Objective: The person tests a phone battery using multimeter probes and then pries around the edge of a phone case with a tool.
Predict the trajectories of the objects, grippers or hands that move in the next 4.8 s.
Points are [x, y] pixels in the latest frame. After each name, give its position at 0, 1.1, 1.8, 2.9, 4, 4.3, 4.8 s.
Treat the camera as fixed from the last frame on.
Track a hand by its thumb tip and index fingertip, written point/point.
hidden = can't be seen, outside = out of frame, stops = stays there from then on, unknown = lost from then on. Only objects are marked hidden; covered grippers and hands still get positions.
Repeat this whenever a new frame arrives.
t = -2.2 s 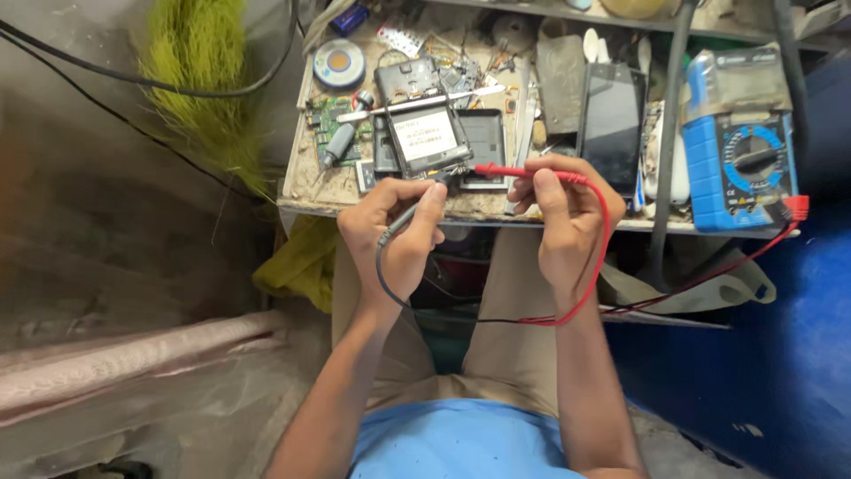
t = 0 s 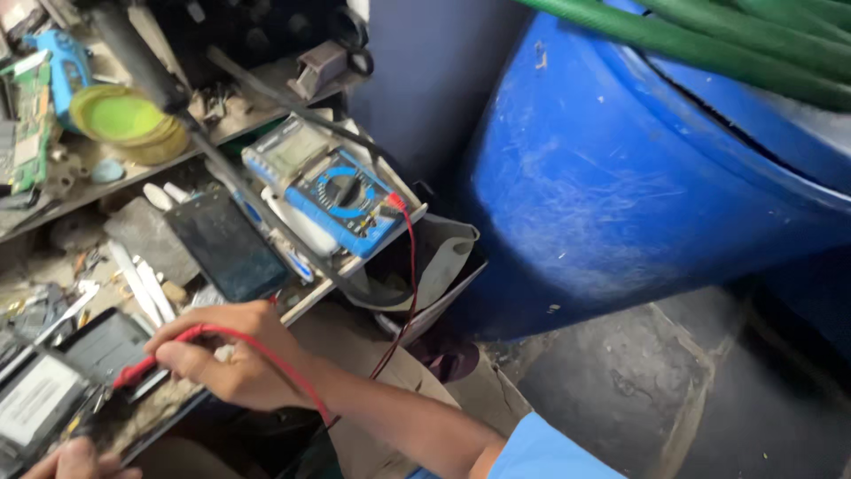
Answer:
red multimeter probe: [157, 358] [155, 356] [167, 352] [150, 359] [193, 397] stops
right hand: [166, 361]/[160, 360] [163, 344]/[151, 348] [169, 338]/[153, 342] [157, 345]/[145, 347] [194, 399]/[187, 388] stops

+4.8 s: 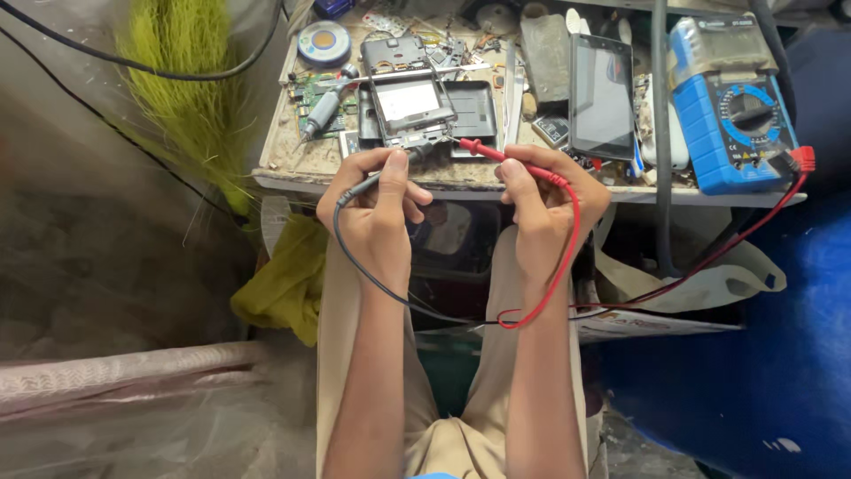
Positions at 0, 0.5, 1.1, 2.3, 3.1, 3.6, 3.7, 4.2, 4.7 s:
red multimeter probe: [509, 161] [508, 161] [508, 160] [509, 162] [510, 162] [528, 155] [563, 147] [790, 233] [662, 400]
black multimeter probe: [382, 174] [382, 175] [383, 175] [383, 176] [384, 176] [383, 178] [415, 177] hidden hidden
left hand: [397, 155]/[401, 157] [399, 155]/[403, 158] [399, 156]/[403, 157] [399, 156]/[404, 158] [401, 157]/[404, 157] [406, 158]/[401, 158] [432, 166]/[418, 167] [660, 288]/[702, 269] [605, 248]/[610, 230]
right hand: [511, 163]/[512, 149] [508, 162]/[510, 149] [510, 162]/[507, 150] [510, 161]/[509, 149] [510, 162]/[508, 151] [532, 154]/[528, 140] [562, 148]/[551, 134] [754, 249]/[769, 203] [654, 432]/[648, 404]

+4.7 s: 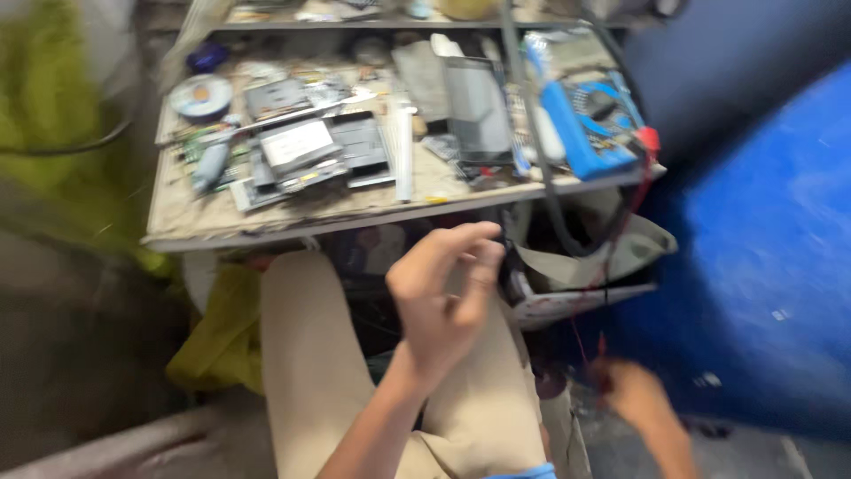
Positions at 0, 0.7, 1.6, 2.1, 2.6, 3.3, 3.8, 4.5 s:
black Gionee phone with white label: [293, 136] [293, 136] [293, 136] [278, 139] [275, 137] [299, 80] [290, 137] [220, 147]
thin metal pry tool: [299, 113] [299, 113] [299, 113] [268, 121] [273, 118] [254, 64] [240, 126] [335, 124]
left hand: [494, 245]/[493, 229] [441, 243]/[435, 224] [263, 211]/[240, 192] [276, 215]/[265, 192] [262, 211]/[253, 203] [196, 214]/[184, 198] [137, 66]/[244, 32] [76, 130]/[155, 67]
right hand: [602, 390]/[593, 366] [519, 340]/[521, 325] [365, 107]/[343, 83] [312, 118]/[296, 107] [324, 99]/[300, 89] [337, 80]/[319, 73] [338, 123]/[323, 118] [456, 192]/[442, 184]

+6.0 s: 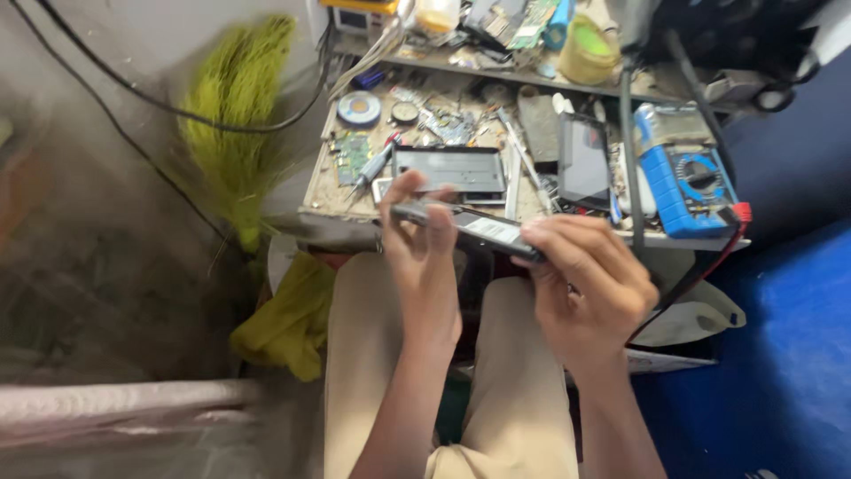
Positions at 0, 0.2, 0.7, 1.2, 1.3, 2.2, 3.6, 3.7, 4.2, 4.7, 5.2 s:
black Gionee phone with white label: [468, 226] [495, 218] [531, 227] [538, 227] [540, 227] [515, 218] [530, 164] [529, 170] [526, 185] [549, 208] [554, 218]
left hand: [431, 208]/[409, 170] [506, 226]/[478, 187] [533, 228]/[560, 208] [536, 236]/[541, 215] [546, 232]/[542, 204] [532, 214]/[525, 194] [529, 171]/[534, 158] [526, 169]/[532, 156] [520, 191]/[534, 173] [551, 209]/[560, 201] [547, 222]/[569, 215]
right hand: [531, 240]/[532, 222] [562, 214]/[557, 199] [579, 225]/[603, 217] [580, 231]/[612, 214] [591, 226]/[626, 206] [555, 226]/[590, 205] [579, 170]/[582, 159] [574, 172]/[581, 162] [586, 179]/[587, 182] [611, 205]/[634, 207] [604, 215]/[635, 217]

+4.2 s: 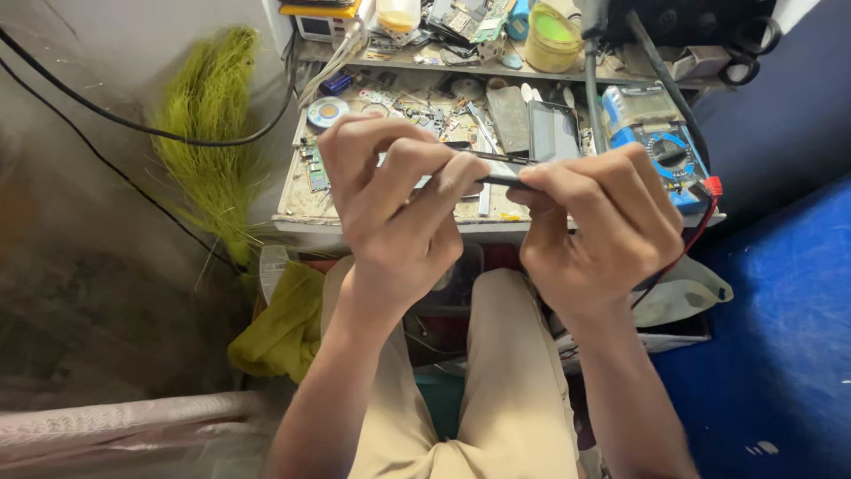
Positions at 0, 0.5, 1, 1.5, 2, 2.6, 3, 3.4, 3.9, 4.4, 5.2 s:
black Gionee phone with white label: [472, 176] [495, 197] [502, 208] [489, 208] [486, 212] [509, 229] [516, 242] [499, 266] [510, 297] [517, 257] [492, 201]
left hand: [467, 182]/[475, 163] [495, 198]/[500, 190] [494, 212]/[511, 203] [482, 222]/[463, 200] [478, 226]/[485, 216] [509, 291]/[520, 303] [539, 318]/[491, 235] [486, 283]/[479, 220] [483, 254]/[479, 248] [477, 262]/[495, 255] [447, 196]/[457, 185]
right hand: [536, 165]/[533, 168] [561, 189]/[580, 190] [556, 200]/[585, 201] [543, 213]/[580, 199] [520, 222]/[538, 208] [571, 237]/[587, 253] [563, 256]/[579, 269] [541, 248]/[573, 256] [537, 270]/[560, 264] [549, 283]/[600, 254] [537, 209]/[568, 219]

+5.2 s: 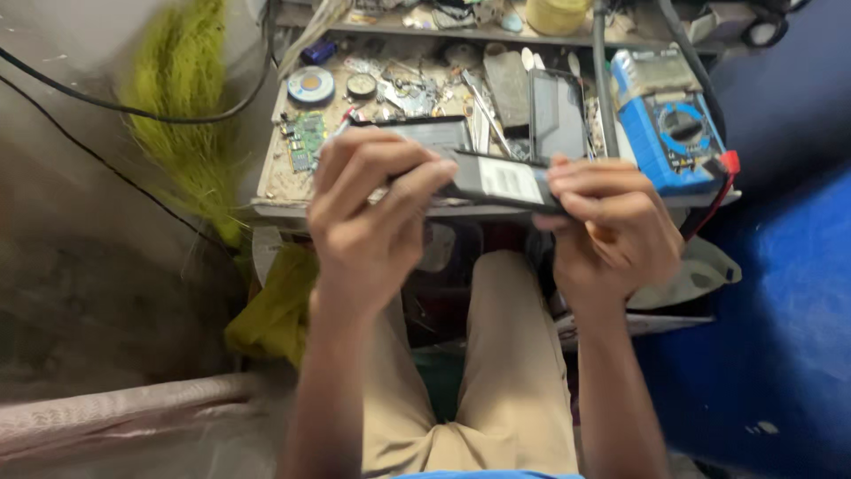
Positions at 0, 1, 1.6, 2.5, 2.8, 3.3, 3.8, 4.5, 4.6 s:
black Gionee phone with white label: [489, 180] [473, 183] [510, 235] [467, 247] [471, 241] [480, 239] [432, 203] stops
thin metal pry tool: [485, 112] [485, 112] [485, 112] [485, 112] [485, 112] [485, 112] [485, 112] [497, 68] [511, 108]
left hand: [440, 175]/[449, 163] [459, 195]/[452, 162] [492, 226]/[452, 148] [465, 253]/[430, 170] [483, 273]/[432, 172] [498, 246]/[434, 150] [465, 214]/[411, 142] [451, 212]/[403, 140] [453, 211]/[406, 140]
right hand: [538, 188]/[572, 198] [517, 180]/[516, 173] [503, 238]/[528, 218] [499, 269]/[509, 267] [510, 275]/[511, 261] [514, 257]/[515, 229] [520, 180]/[511, 161] [500, 109]/[503, 98] [506, 78]/[508, 76]

